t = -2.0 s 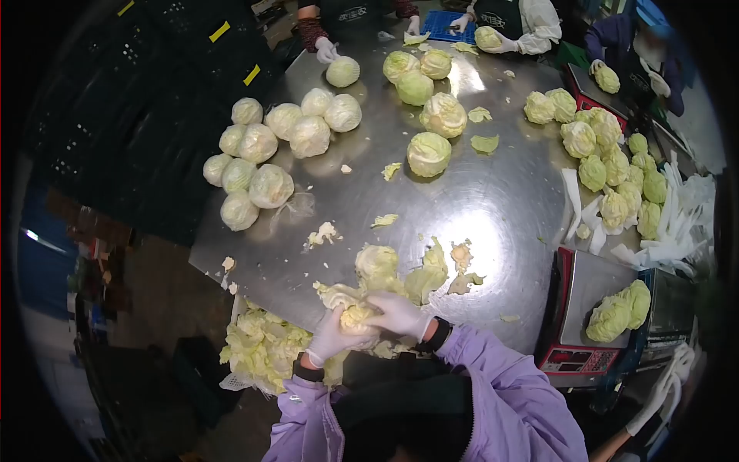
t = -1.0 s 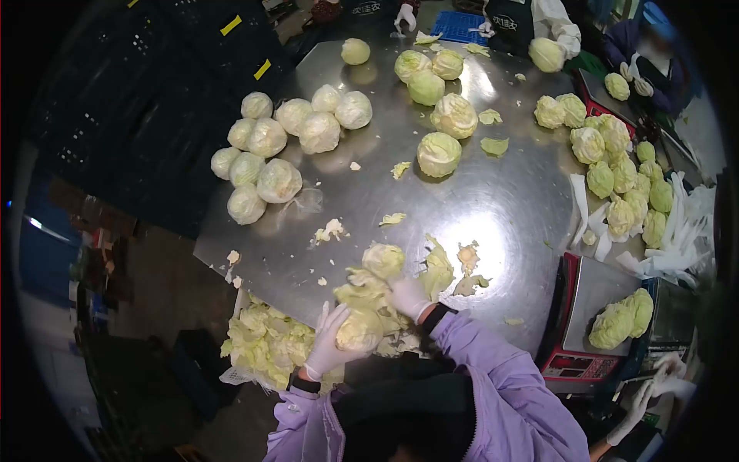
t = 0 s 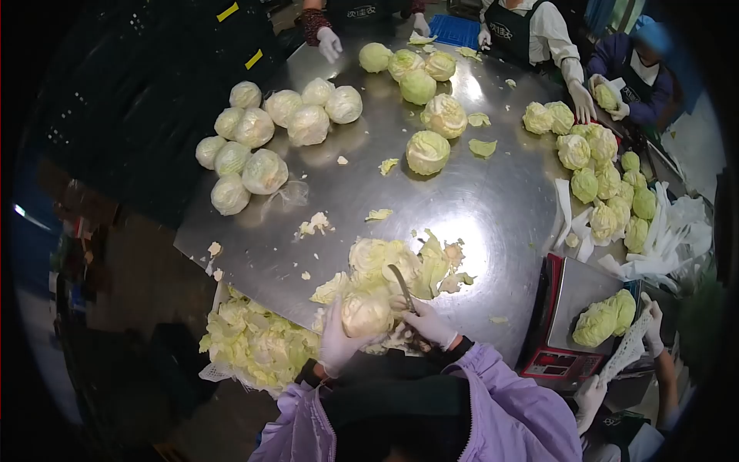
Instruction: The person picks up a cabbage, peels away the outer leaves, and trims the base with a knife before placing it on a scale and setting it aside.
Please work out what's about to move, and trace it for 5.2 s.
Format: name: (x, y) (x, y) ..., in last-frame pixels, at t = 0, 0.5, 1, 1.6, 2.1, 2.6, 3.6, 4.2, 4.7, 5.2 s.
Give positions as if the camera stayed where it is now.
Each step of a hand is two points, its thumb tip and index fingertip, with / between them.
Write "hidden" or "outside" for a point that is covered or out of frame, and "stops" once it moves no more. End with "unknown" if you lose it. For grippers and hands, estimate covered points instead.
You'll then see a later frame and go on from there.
pale yellow-green cabbage: (366, 314) (381, 298) (388, 296) (361, 311) (368, 322) (369, 307) (351, 311) (343, 317) (334, 312) (349, 329)
curved knife: (405, 295) (395, 297) (396, 282) (393, 283) (391, 283) (405, 268) (373, 303) (375, 259) (389, 285) (431, 275)
left hand: (371, 332)/(339, 295) (398, 312)/(361, 279) (407, 309)/(375, 275) (348, 337)/(332, 298) (366, 327)/(348, 301) (372, 320)/(354, 282) (351, 318)/(333, 288) (340, 329)/(323, 299) (307, 318)/(316, 303) (312, 316)/(339, 309)
right hand: (401, 311)/(392, 300) (406, 310)/(410, 284) (408, 292)/(411, 271) (414, 274)/(419, 262) (384, 311)/(387, 296) (404, 278)/(408, 271) (378, 317)/(379, 296) (369, 277)/(379, 269) (386, 310)/(384, 292) (410, 302)/(406, 302)

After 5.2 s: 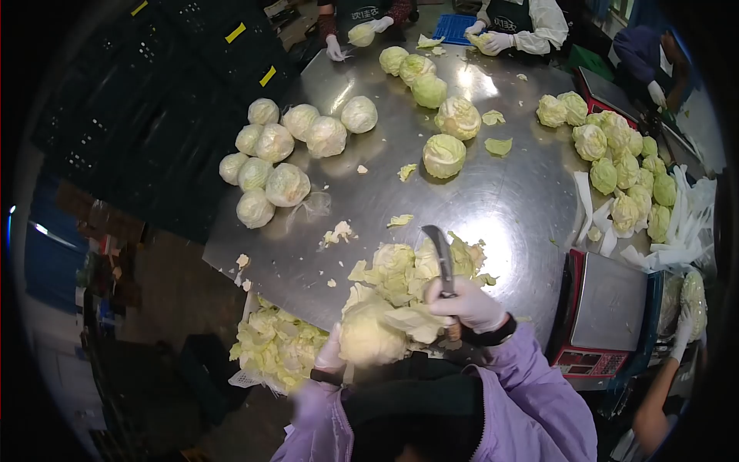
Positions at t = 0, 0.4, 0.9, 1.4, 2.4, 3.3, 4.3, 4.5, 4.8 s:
pale yellow-green cabbage: (372, 333) (379, 305) (387, 295) (373, 287) (373, 290) (377, 289) stops
curved knife: (446, 277) (407, 303) (428, 299) (424, 284) (416, 305) (409, 303) (441, 273) (444, 274) (405, 295)
left hand: (335, 321)/(363, 313) (354, 303)/(366, 295) (360, 299)/(378, 287) (354, 304)/(348, 284) (356, 301)/(351, 283) (361, 298)/(357, 286) (354, 295)/(379, 280) (347, 294)/(369, 276) (372, 304)/(356, 283)
right hand: (425, 304)/(422, 304) (399, 320)/(409, 292) (414, 302)/(421, 290) (400, 304)/(407, 300) (401, 329)/(401, 320) (401, 312)/(412, 301) (426, 287)/(427, 275) (436, 288)/(437, 278) (400, 304)/(407, 281)

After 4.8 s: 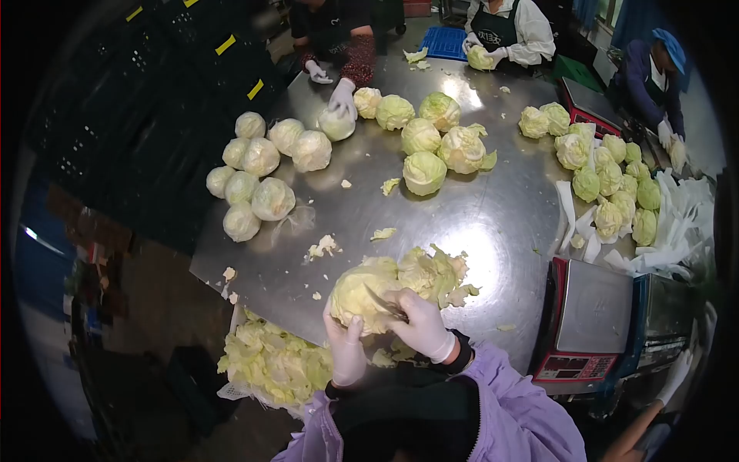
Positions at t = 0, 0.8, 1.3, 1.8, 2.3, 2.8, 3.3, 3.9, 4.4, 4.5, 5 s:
pale yellow-green cabbage: (364, 298) (498, 244) (563, 177) stops
curved knife: (387, 306) (489, 286) (426, 243) (437, 225) (448, 206) (415, 315) (410, 327) (405, 305) (392, 303) (391, 304) (412, 272)
light green cabbage: (424, 173) (424, 173) (424, 173) (424, 173) (409, 221) (379, 305) (389, 321) (383, 320) (383, 310) (382, 309) (384, 318)
large pile of cabbage leaves: (431, 276) (468, 273) (407, 281) (276, 352) stops
left hand: (355, 316)/(340, 295) (436, 307)/(432, 278) (432, 353)/(442, 328) (285, 373)/(279, 368) (379, 240)/(371, 232) (386, 316)/(359, 285) (403, 325)/(377, 300) (387, 329)/(365, 304) (391, 315)/(363, 295) (391, 314)/(364, 294) (386, 330)/(363, 301)
right hand: (382, 315)/(389, 293) (525, 250)/(497, 247) (427, 255)/(429, 241) (382, 204)/(380, 187) (431, 217)/(438, 199) (403, 320)/(399, 318) (422, 342)/(422, 334) (407, 325)/(403, 314) (401, 317)/(403, 296) (400, 315)/(401, 293) (414, 278)/(413, 271)

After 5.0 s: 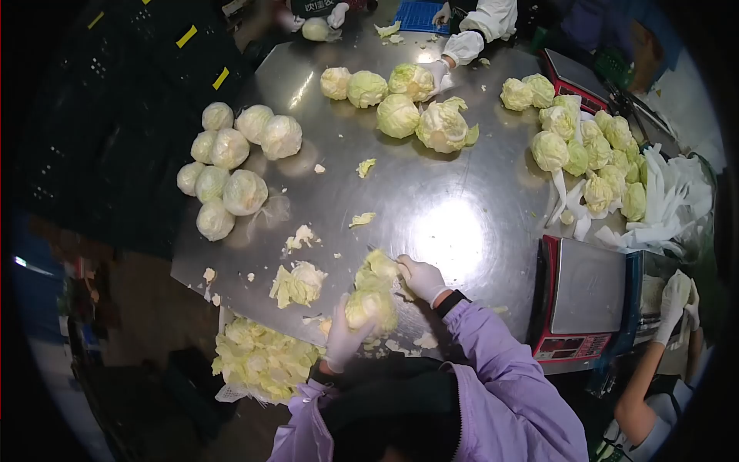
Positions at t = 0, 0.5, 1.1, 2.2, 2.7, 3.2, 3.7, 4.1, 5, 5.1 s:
curved knife: (395, 260) (370, 318) (380, 289) (357, 298) (367, 277) (357, 285) (379, 284) (388, 293) (387, 288) (387, 287)
light green cabbage: (369, 311) (359, 318) (362, 317) (356, 313) (364, 311) (358, 310) (345, 319) (357, 314) (367, 318) (372, 319)
left hand: (373, 323)/(346, 295) (370, 332)/(340, 316) (362, 328)/(342, 300) (353, 308)/(333, 295) (363, 315)/(340, 296) (355, 311)/(334, 295) (338, 330)/(317, 314) (353, 327)/(331, 308) (386, 334)/(348, 301) (386, 339)/(352, 300)
right hand: (398, 266)/(396, 258) (379, 325)/(382, 294) (386, 288)/(388, 277) (369, 306)/(365, 284) (376, 280)/(373, 269) (370, 293)/(369, 281) (371, 298)/(376, 289) (379, 315)/(378, 302) (371, 316)/(378, 278) (373, 297)/(378, 279)

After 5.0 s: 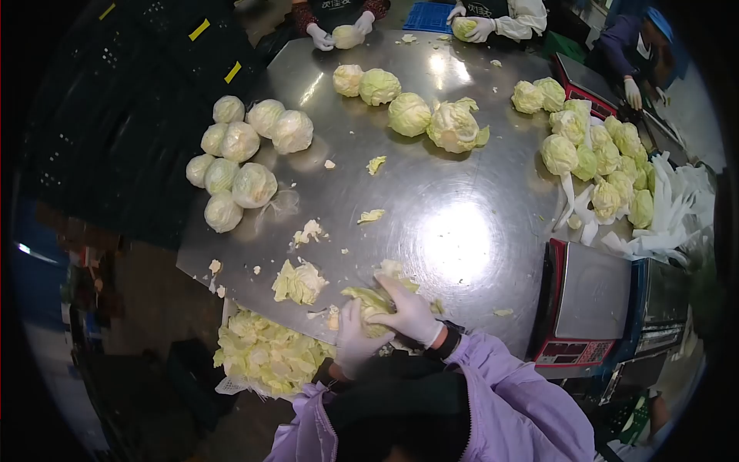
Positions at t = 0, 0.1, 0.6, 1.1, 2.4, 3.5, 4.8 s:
curved knife: (393, 285) (393, 284) (393, 281) (449, 253) (447, 262) (578, 227) hidden
light green cabbage: (372, 314) (377, 315) (359, 308) (360, 290) (354, 324) (589, 197) (621, 233)
small pile of green cabbage leaves: hidden hidden (429, 300) (429, 300) (429, 300) (466, 274) hidden
left hand: (390, 331)/(354, 296) (390, 337)/(358, 295) (354, 309)/(343, 287) (339, 278)/(365, 269) (343, 310)/(368, 306) (462, 328)/(463, 286) (281, 341)/(257, 326)
right hand: (376, 312)/(385, 275) (379, 294)/(385, 276) (386, 304)/(384, 289) (441, 266)/(430, 255) (432, 269)/(436, 263) (618, 215)/(602, 202) (461, 135)/(473, 129)

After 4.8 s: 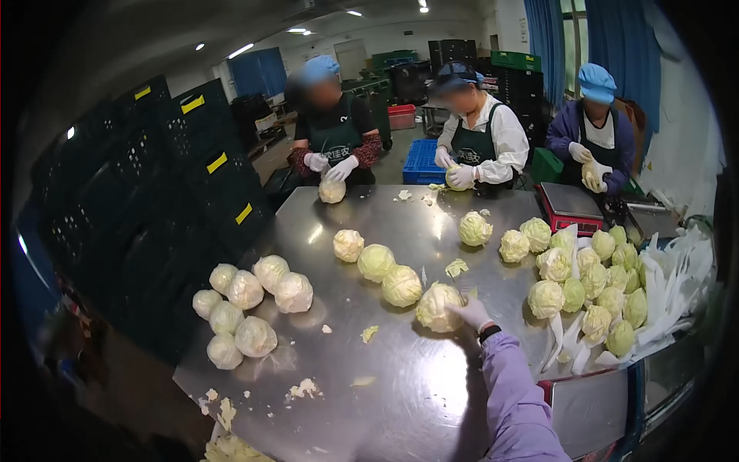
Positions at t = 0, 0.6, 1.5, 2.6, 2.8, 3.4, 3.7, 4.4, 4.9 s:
curved knife: hidden (386, 421) outside (384, 451) (391, 444) (392, 431) (398, 423) (398, 431) (373, 451)
large leafy pale cabbage: (440, 308) outside outside (369, 455) (372, 454) (375, 452) (376, 450) outside outside
left hand: outside/(250, 456) outside/(343, 456) outside/(351, 454) outside/(344, 443) (377, 459)/(347, 440) (377, 456)/(349, 439) (372, 457)/(348, 440) outside/(335, 454) outside/(356, 453)
right hand: (447, 306)/(460, 295) (382, 432)/(377, 430) outside outside/(397, 447) (398, 457)/(401, 444) (399, 448)/(400, 436) (403, 436)/(401, 427) (399, 446)/(405, 425) outside/(385, 443)

